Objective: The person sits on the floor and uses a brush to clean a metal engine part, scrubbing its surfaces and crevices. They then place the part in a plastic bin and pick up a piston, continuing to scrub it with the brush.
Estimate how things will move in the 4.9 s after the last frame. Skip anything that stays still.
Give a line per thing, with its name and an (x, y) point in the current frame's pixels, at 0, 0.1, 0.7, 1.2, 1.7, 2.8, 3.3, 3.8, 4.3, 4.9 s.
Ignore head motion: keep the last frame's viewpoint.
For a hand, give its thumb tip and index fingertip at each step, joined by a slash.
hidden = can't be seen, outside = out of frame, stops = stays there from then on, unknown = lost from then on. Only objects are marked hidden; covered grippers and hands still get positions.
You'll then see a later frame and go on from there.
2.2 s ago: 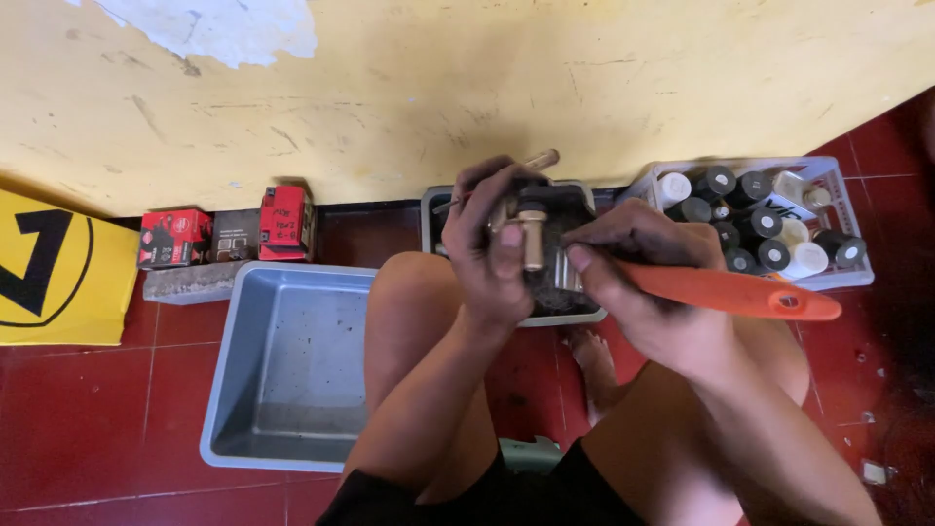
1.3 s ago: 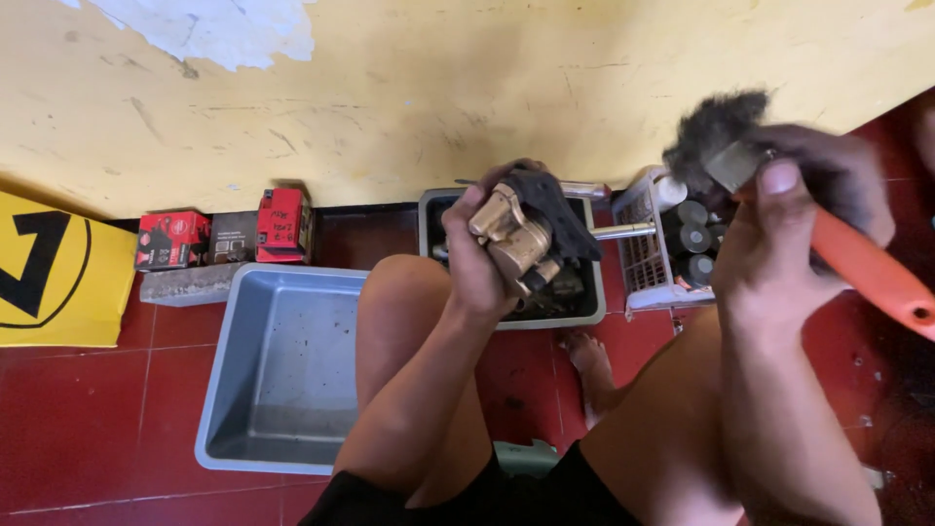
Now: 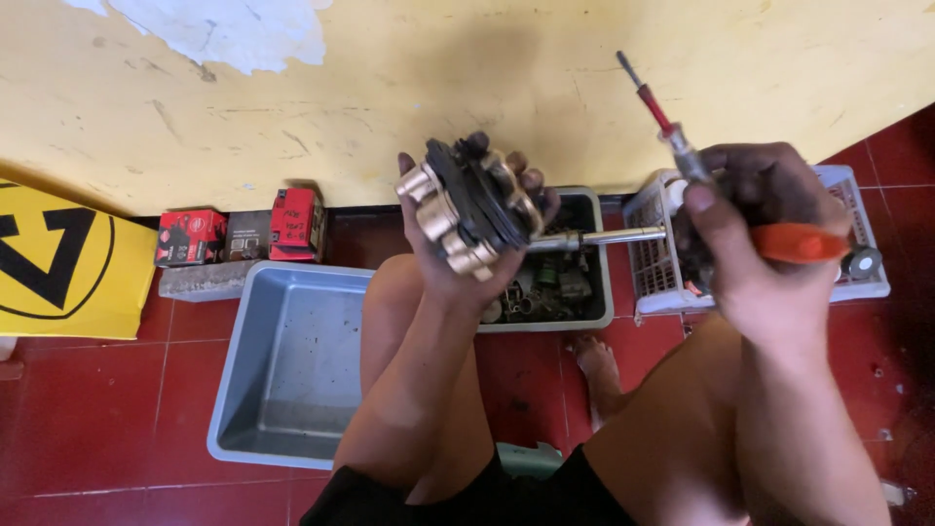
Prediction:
gold and black brake caliper: (470, 207) (471, 197) (470, 183) (430, 186) (434, 193) (478, 209) (507, 212) (535, 226) (517, 218) (505, 217)
orange-handled brush: (774, 243) (750, 248) (645, 310) (616, 330) (596, 299) (565, 305) (564, 308) (569, 282) (577, 281) (564, 293)
small red and clear screwdriver: (668, 129) (646, 143) (560, 225) (528, 236) (518, 241) (538, 244) (543, 248) hidden hidden (542, 247)
left hand: (403, 158)/(476, 148) (412, 153)/(477, 142) (398, 170)/(474, 136) (364, 184)/(417, 141) (417, 219)/(400, 164) (490, 234)/(455, 169) (489, 227)/(489, 170) (547, 245)/(537, 184) (516, 233)/(522, 167) (489, 215)/(497, 172)
right hand: (695, 192)/(702, 184) (670, 194)/(684, 174) (599, 258)/(590, 228) (570, 274)/(567, 242) (544, 270)/(539, 272) (572, 301)/(555, 240) (580, 314)/(550, 244) (557, 287)/(540, 196) (547, 307)/(545, 182) (554, 300)/(546, 189)

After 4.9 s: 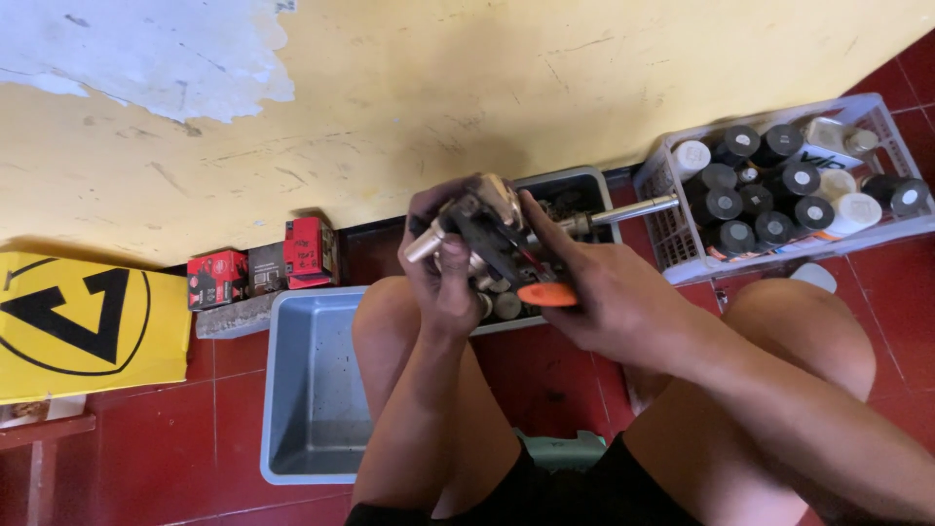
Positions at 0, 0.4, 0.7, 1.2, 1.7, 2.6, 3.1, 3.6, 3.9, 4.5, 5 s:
gold and black brake caliper: (476, 234) (482, 234) (494, 243) (488, 234) (496, 222) (445, 214) (436, 205) (453, 208) (449, 205) (492, 204) (498, 209)
orange-handled brush: (558, 295) (555, 293) (558, 285) (561, 270) (560, 260) (610, 336) (587, 317) (551, 306) (551, 284) (564, 260) (577, 259)
small red and clear screwdriver: (529, 251) (531, 271) hidden hidden hidden (529, 277) (501, 245) (492, 246) (496, 245) hidden hidden
left hand: (455, 237)/(464, 188) (467, 246)/(477, 196) (484, 255)/(491, 201) (467, 237)/(489, 193) (457, 194)/(506, 184) (368, 205)/(430, 160) (368, 209)/(411, 159) (381, 215)/(404, 167) (372, 205)/(411, 163) (450, 198)/(481, 157) (452, 195)/(493, 163)
right hand: (551, 302)/(522, 192) (544, 314)/(525, 195) (547, 301)/(529, 187) (548, 292)/(521, 180) (559, 288)/(530, 174) (547, 312)/(520, 268) (537, 286)/(505, 245) (500, 261)/(487, 244) (495, 257)/(498, 234) (543, 276)/(535, 148) (556, 286)/(537, 153)

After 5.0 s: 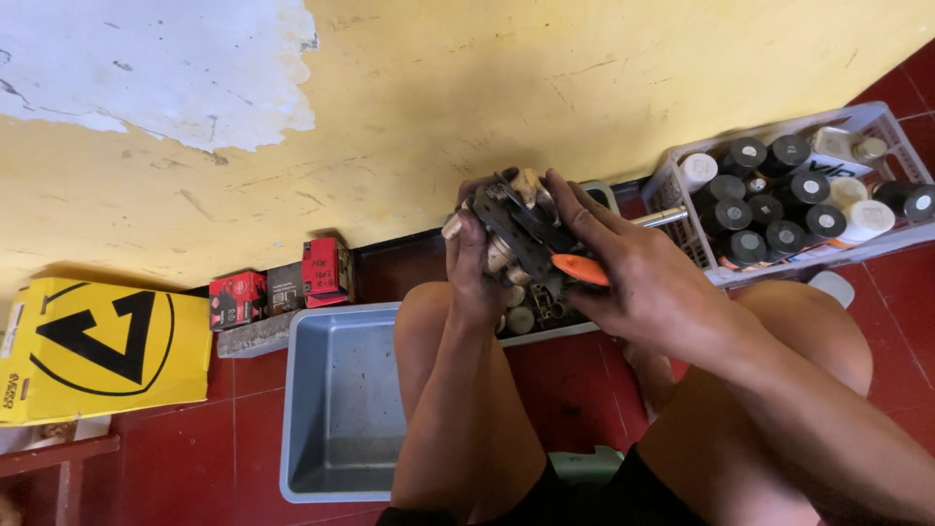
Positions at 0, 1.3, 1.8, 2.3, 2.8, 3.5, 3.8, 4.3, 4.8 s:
gold and black brake caliper: (511, 225) (522, 223) (495, 219) (501, 227) (450, 211) (476, 215) (488, 218) (499, 217) (479, 214)
orange-handled brush: (589, 270) (610, 262) (624, 247) (633, 257) (623, 305) (579, 297) (586, 297) (595, 301) (595, 295)
small red and clear screwdriver: hidden (567, 247) (565, 241) (574, 248) (563, 270) (543, 256) (550, 257) (560, 259) (547, 260)
left hand: (468, 213)/(505, 182) (472, 199)/(528, 183) (459, 225)/(430, 194) (488, 236)/(462, 195) (404, 212)/(437, 166) (402, 208)/(468, 176) (429, 206)/(489, 174) (440, 198)/(513, 172) (422, 212)/(472, 173)
right hand: (570, 297)/(547, 172) (575, 269)/(598, 263) (570, 263)/(590, 261) (587, 263)/(609, 264) (574, 293)/(578, 264) (552, 276)/(550, 244) (604, 284)/(562, 243) (635, 300)/(570, 242) (560, 288)/(553, 253)

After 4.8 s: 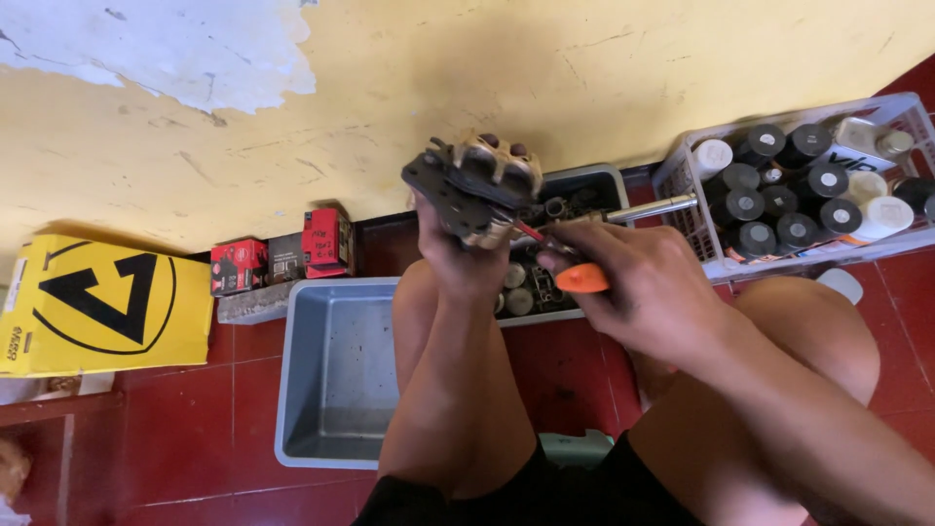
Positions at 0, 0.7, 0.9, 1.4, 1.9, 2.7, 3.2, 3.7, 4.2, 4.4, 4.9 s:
gold and black brake caliper: (476, 188) (508, 219) (509, 224) (513, 226) (506, 210) (509, 208) (485, 201) (524, 233) (438, 196) (466, 186) (466, 184)
orange-handled brush: (590, 278) (580, 317) (584, 322) (587, 319) (576, 310) (607, 272) (560, 279) (618, 284) (664, 297) (623, 300) (605, 296)
small red and clear screwdriver: (544, 240) (545, 257) (546, 262) (548, 265) (548, 252) (556, 246) (529, 235) (571, 251) (596, 249) (571, 255) (559, 249)
left hand: (418, 184)/(471, 145) (463, 218)/(481, 190) (469, 227)/(483, 193) (475, 228)/(489, 192) (448, 216)/(477, 180) (474, 219)/(473, 180) (433, 194)/(468, 187) (532, 276)/(513, 210) (396, 199)/(419, 151) (429, 191)/(459, 144) (434, 185)/(456, 152)
right hand: (555, 269)/(550, 232) (597, 313)/(568, 250) (594, 314)/(566, 253) (614, 305)/(566, 254) (585, 274)/(570, 250) (583, 279)/(574, 248) (545, 259)/(553, 252) (600, 289)/(592, 250) (609, 292)/(612, 258) (584, 286)/(579, 258) (569, 282)/(565, 248)

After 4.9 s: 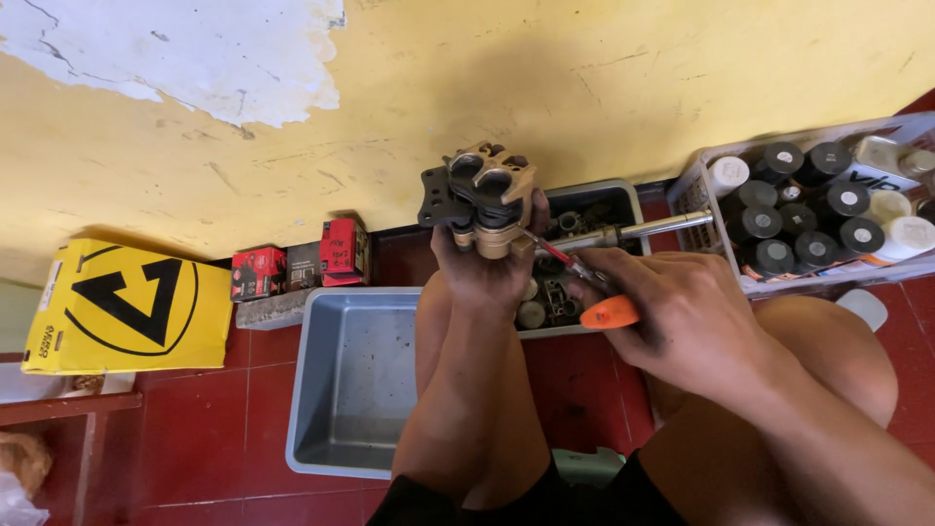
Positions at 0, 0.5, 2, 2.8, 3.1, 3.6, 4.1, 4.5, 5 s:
gold and black brake caliper: (482, 199) (495, 203) (517, 238) (520, 236) (524, 240) (491, 223) (513, 227) stops
orange-handled brush: (618, 311) (603, 304) (593, 310) (596, 310) (597, 317) (625, 315) (600, 314) (597, 314) (587, 315)
left hand: (451, 199)/(473, 168) (406, 198)/(490, 166) (513, 262)/(480, 204) (511, 258)/(480, 209) (526, 258)/(489, 215) (441, 233)/(463, 196) (485, 223)/(476, 178) (485, 212)/(508, 186) (497, 210)/(502, 178)
right hand: (582, 297)/(578, 263) (585, 289)/(577, 257) (606, 314)/(571, 256) (599, 316)/(570, 258) (604, 327)/(574, 261) (625, 321)/(579, 271) (592, 304)/(572, 272) (598, 317)/(580, 272) (600, 310)/(580, 271)

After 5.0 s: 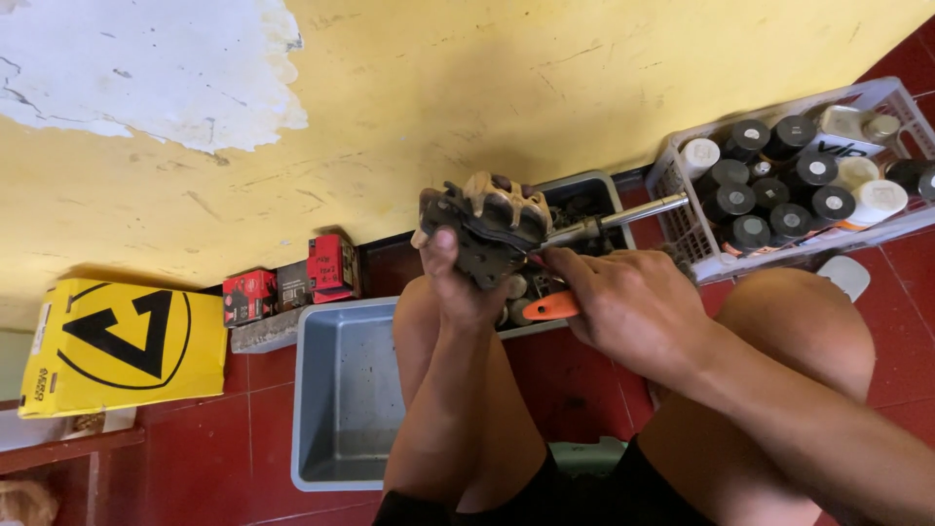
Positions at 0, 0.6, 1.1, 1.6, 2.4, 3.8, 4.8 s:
gold and black brake caliper: (485, 228) (485, 231) (453, 221) (444, 220) (469, 226) (415, 205) (435, 210)
orange-handled brush: (561, 305) (561, 311) (606, 281) (587, 296) (583, 303) (570, 344) (579, 274)
small red and clear screwdriver: (535, 262) (537, 261) (576, 237) (536, 255) (545, 258) hidden (537, 244)
left hand: (461, 211)/(464, 180) (500, 240)/(485, 208) (392, 212)/(442, 195) (378, 208)/(445, 175) (412, 212)/(450, 189) (356, 194)/(398, 179) (374, 197)/(416, 180)
right hand: (573, 299)/(551, 264) (580, 299)/(553, 260) (589, 273)/(568, 220) (557, 283)/(537, 238) (604, 306)/(560, 244) (642, 324)/(630, 333) (576, 273)/(548, 234)

